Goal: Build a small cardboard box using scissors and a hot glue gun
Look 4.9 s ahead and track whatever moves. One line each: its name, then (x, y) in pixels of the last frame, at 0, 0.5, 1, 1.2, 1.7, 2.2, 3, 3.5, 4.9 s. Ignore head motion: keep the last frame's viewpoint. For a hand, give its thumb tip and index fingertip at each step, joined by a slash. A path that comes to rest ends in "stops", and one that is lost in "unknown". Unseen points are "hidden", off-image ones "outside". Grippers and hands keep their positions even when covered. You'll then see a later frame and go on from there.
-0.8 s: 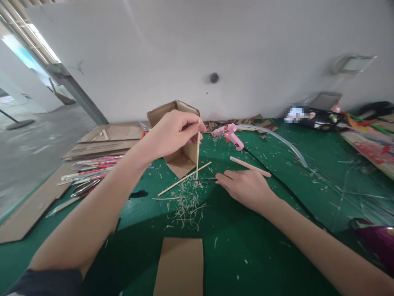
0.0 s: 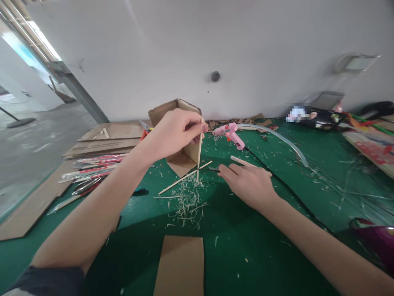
slim metal craft knife: (215, 169) (211, 176) (213, 172) (213, 170) (211, 177) (210, 179) (210, 175) (211, 170) (210, 171)
left hand: (206, 125)/(205, 138) (206, 125)/(203, 138) (207, 125)/(202, 137) (208, 126)/(202, 139) (206, 124)/(201, 138) (206, 125)/(200, 138) (205, 125)/(202, 136) (206, 124)/(207, 135) (199, 131)/(206, 136)
right hand: (222, 175)/(224, 173) (220, 178)/(223, 177) (220, 176)/(223, 176) (220, 175)/(223, 174) (219, 177)/(223, 178) (218, 180)/(223, 180) (216, 177)/(220, 177) (218, 174)/(220, 173) (219, 174)/(216, 170)

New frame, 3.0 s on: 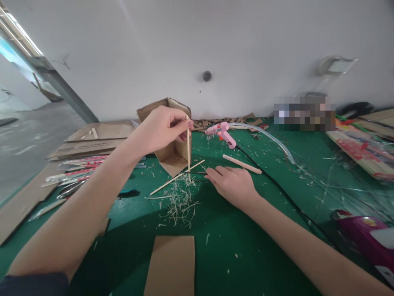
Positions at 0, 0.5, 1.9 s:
left hand: (195, 122)/(192, 134) (195, 121)/(197, 132) (189, 128)/(196, 133)
right hand: (208, 175)/(212, 175) (210, 171)/(212, 171) (210, 171)/(208, 168)

